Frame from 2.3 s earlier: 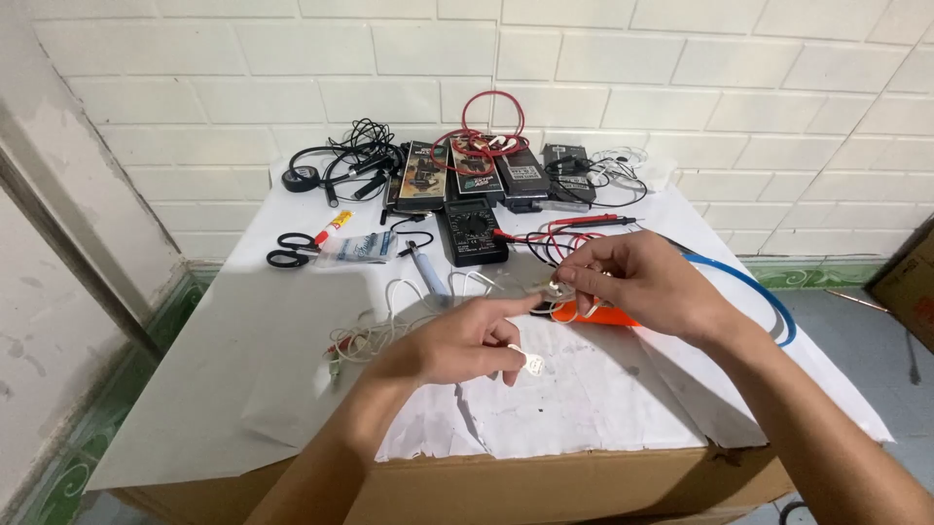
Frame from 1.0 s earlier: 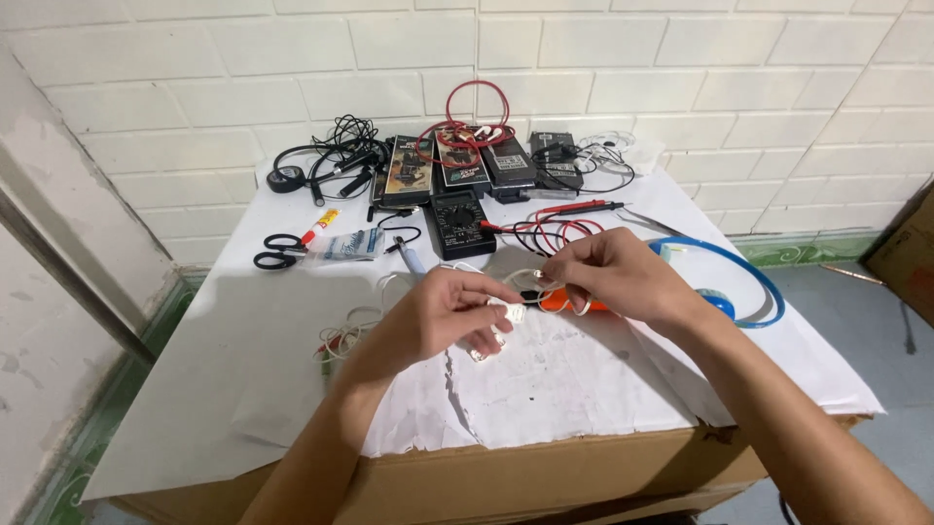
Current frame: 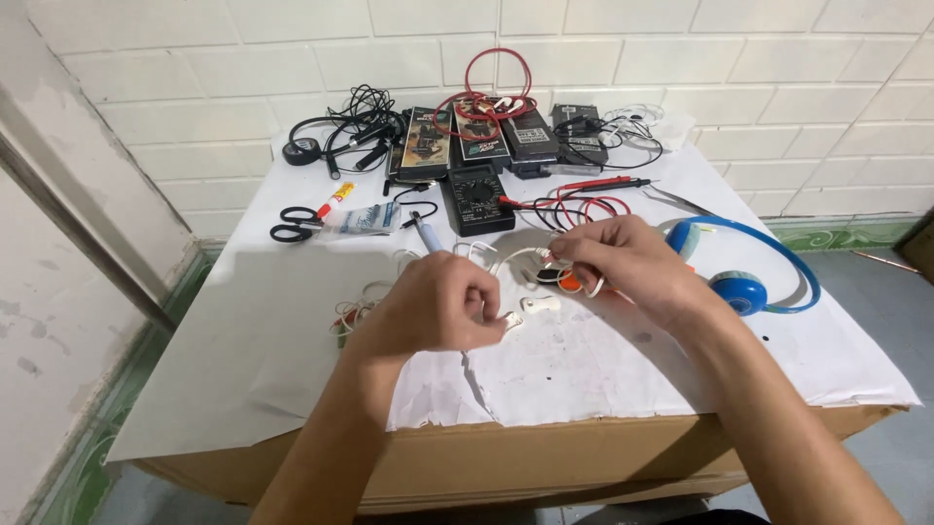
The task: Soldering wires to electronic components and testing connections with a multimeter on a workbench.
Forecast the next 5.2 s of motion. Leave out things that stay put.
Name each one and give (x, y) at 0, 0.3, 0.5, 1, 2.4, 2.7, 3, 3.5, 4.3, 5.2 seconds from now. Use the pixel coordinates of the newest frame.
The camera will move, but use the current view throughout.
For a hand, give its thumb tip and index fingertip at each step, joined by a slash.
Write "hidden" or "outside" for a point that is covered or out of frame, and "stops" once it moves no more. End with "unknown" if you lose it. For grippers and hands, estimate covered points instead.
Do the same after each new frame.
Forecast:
small white plastic casing half: (511, 319) (522, 319) (535, 318) (538, 320) (526, 266) (528, 269) (529, 269) (529, 271) (525, 268) (522, 267)
left hand: (497, 320)/(487, 330) (505, 330)/(489, 325) (514, 323)/(507, 320) (526, 326)/(524, 310) (531, 286)/(521, 258) (536, 294)/(522, 244) (536, 295)/(519, 251) (532, 293)/(510, 258) (529, 292)/(513, 261) (525, 283)/(498, 271)
right hand: (556, 247)/(541, 254) (554, 252)/(540, 260) (548, 255)/(535, 259) (555, 269)/(544, 261) (547, 269)/(537, 250) (542, 270)/(536, 253) (545, 273)/(537, 253) (540, 277)/(537, 256) (537, 278)/(536, 260) (530, 271)/(527, 255)

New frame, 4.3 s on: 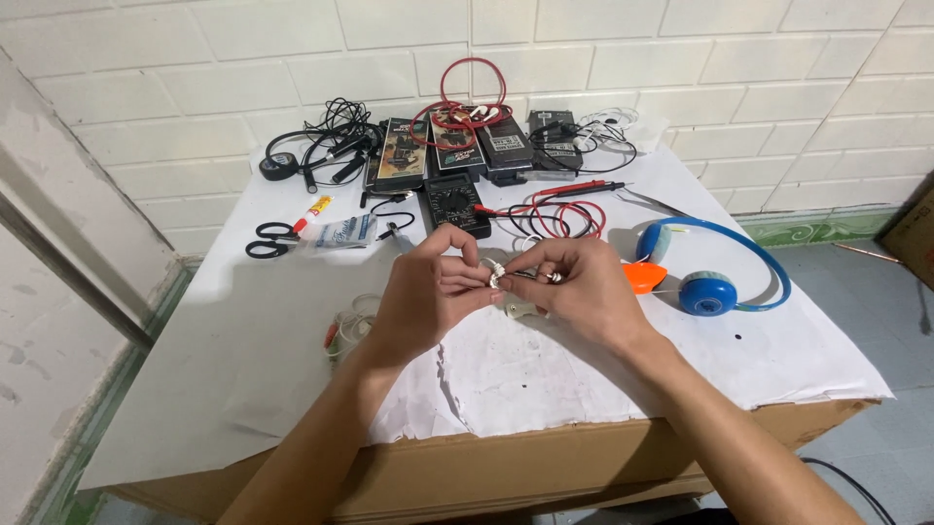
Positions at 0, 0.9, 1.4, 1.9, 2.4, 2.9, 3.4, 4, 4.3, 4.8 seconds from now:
white earphone cable with inline circuit board: (520, 273) (517, 274) (510, 277) (511, 278) (514, 281) (511, 287) (514, 290) (516, 294) (513, 292) (509, 286)
left hand: (499, 300)/(482, 271) (495, 291)/(467, 281) (486, 284)/(456, 256) (489, 285)/(465, 247) (483, 282)/(472, 243) (475, 263)/(466, 249) (476, 282)/(491, 263) (479, 290)/(490, 269) (478, 289)/(488, 274) (476, 284)/(480, 274)
right hand: (508, 286)/(506, 268) (500, 279)/(497, 264) (509, 295)/(501, 267) (508, 293)/(500, 264) (506, 295)/(499, 266) (507, 294)/(498, 268) (510, 301)/(499, 273) (515, 306)/(506, 280) (515, 307)/(508, 279) (512, 300)/(510, 273)

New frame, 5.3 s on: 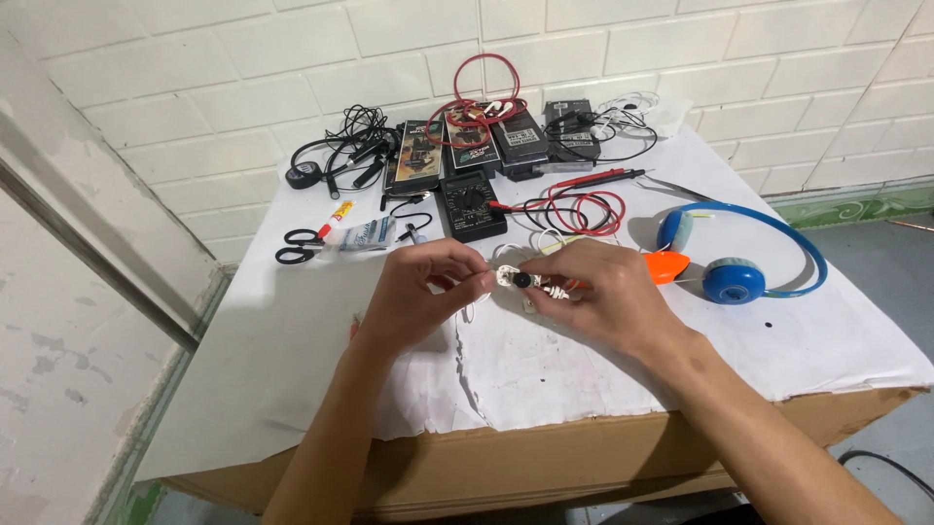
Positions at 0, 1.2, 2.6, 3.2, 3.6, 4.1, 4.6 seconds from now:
white earphone cable with inline circuit board: (522, 279) (526, 266) (527, 264) (531, 262) (524, 258) (514, 258) (516, 254)
small white plastic casing half: (506, 276) (511, 269) (512, 264) (515, 265) (511, 263) (509, 256) (507, 253)
left hand: (487, 281)/(489, 272) (490, 270)/(492, 262) (495, 269)/(494, 268) (500, 269)/(496, 270) (494, 265)/(505, 270) (486, 254)/(497, 264) (489, 253)/(501, 260)
right hand: (525, 289)/(518, 265) (539, 276)/(530, 261) (542, 271)/(528, 255) (543, 274)/(529, 258) (536, 272)/(523, 252) (526, 289)/(522, 244) (527, 257)/(535, 241)

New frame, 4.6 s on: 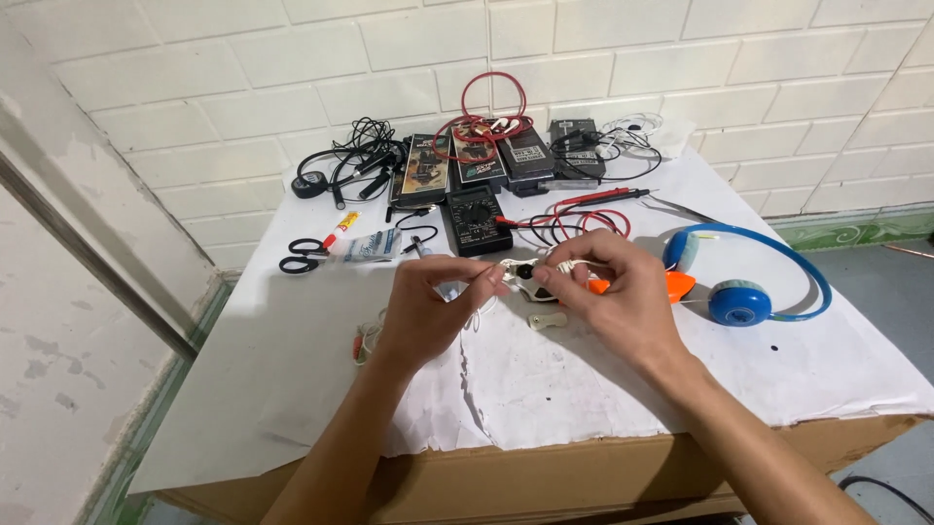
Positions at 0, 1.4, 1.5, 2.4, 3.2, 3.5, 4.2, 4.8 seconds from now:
white earphone cable with inline circuit board: (525, 271) (524, 280) (523, 282) (513, 279) (505, 268) stops
left hand: (499, 270)/(511, 277) (500, 281)/(515, 284) (507, 286)/(518, 282) (502, 278)/(499, 249) (495, 271)/(474, 241) (493, 271)/(474, 238) (497, 271)/(472, 239) (496, 277)/(474, 246)
right hand: (536, 275)/(545, 259) (540, 285)/(534, 285) (538, 286)/(533, 285) (533, 300)/(525, 283) (536, 279)/(522, 262) (546, 287)/(527, 259) (536, 279)/(532, 258) (538, 285)/(535, 254)

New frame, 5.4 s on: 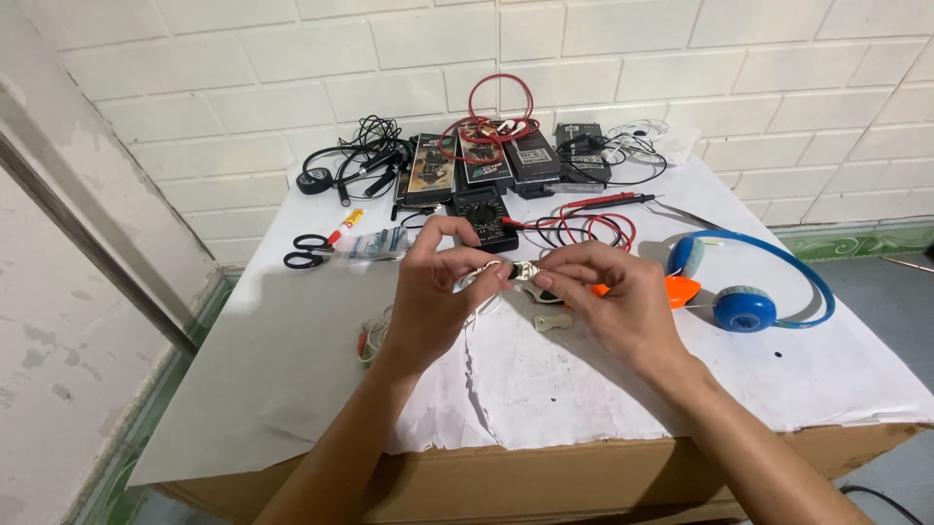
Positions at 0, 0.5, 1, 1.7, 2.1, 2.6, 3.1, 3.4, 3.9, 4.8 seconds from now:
white earphone cable with inline circuit board: (518, 271) (516, 277) (507, 277) (520, 284) (517, 277) (528, 291) (528, 284) (513, 301) (516, 307) (516, 342)
small white plastic casing half: (525, 271) (522, 277) (513, 277) (525, 285) (525, 279) (532, 291) (523, 298) (517, 302) (528, 308) hidden
light blue soldering iron: (416, 256) (416, 256) (416, 256) (416, 256) (416, 256) (416, 256) (416, 256) (416, 256) (416, 256) (419, 281)
left hand: (506, 283)/(483, 253) (502, 284)/(482, 255) (492, 280)/(469, 250) (510, 284)/(504, 285) (505, 274)/(507, 274) (521, 290)/(524, 285) (517, 289)/(520, 279) (535, 310)/(529, 294) (524, 310)/(522, 308) (539, 356)/(514, 359)
right hand: (545, 282)/(542, 263) (539, 285)/(536, 282) (523, 301)/(527, 291) (533, 293)/(521, 275) (524, 298)/(519, 265) (537, 297)/(531, 291) (531, 298)/(529, 277) (533, 313)/(528, 300) (531, 326)/(526, 311) (442, 278)/(437, 261)

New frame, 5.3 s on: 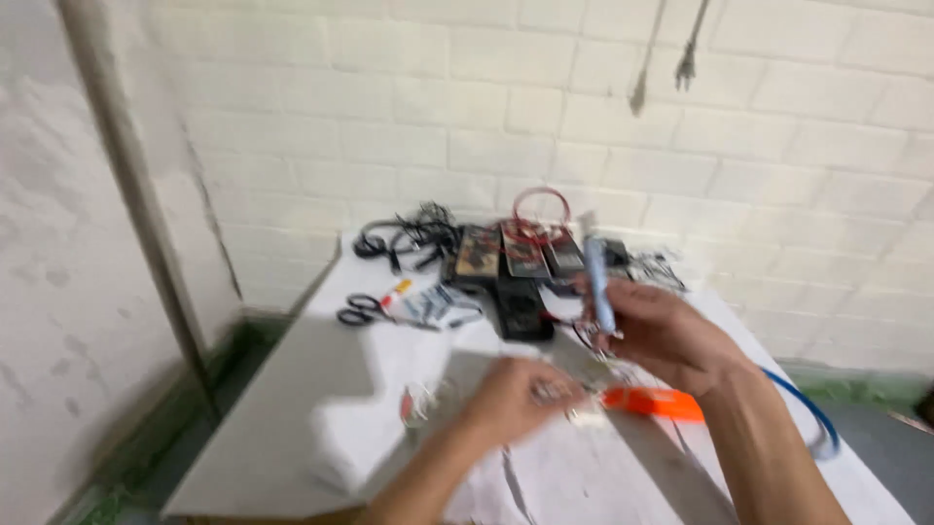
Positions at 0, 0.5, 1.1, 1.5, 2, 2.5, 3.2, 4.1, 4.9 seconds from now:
white earphone cable with inline circuit board: (572, 389) (556, 346) (547, 345) (546, 350) (557, 344) (553, 354) (548, 348) (555, 347) (554, 334)
small white plastic casing half: hidden (563, 348) (554, 347) (552, 354) (562, 346) hidden hidden (550, 347) (547, 335)
light blue soldering iron: (598, 284) (625, 327) (581, 334) (576, 343) (591, 333) (589, 342) (581, 346) (591, 341) (597, 321)
left hand: (583, 398)/(584, 390) (553, 346)/(550, 364) (554, 345)/(549, 363) (559, 341)/(555, 365) (564, 336)/(560, 369) (562, 339)/(558, 373) (554, 341)/(554, 360) (553, 344)/(564, 329) (536, 323)/(544, 322)
right hand: (602, 288)/(574, 286) (579, 357)/(607, 351) (564, 348)/(575, 353) (561, 353)/(575, 350) (575, 340)/(570, 331) (558, 346)/(562, 366) (563, 360)/(566, 358) (573, 350)/(577, 352) (607, 337)/(592, 319)

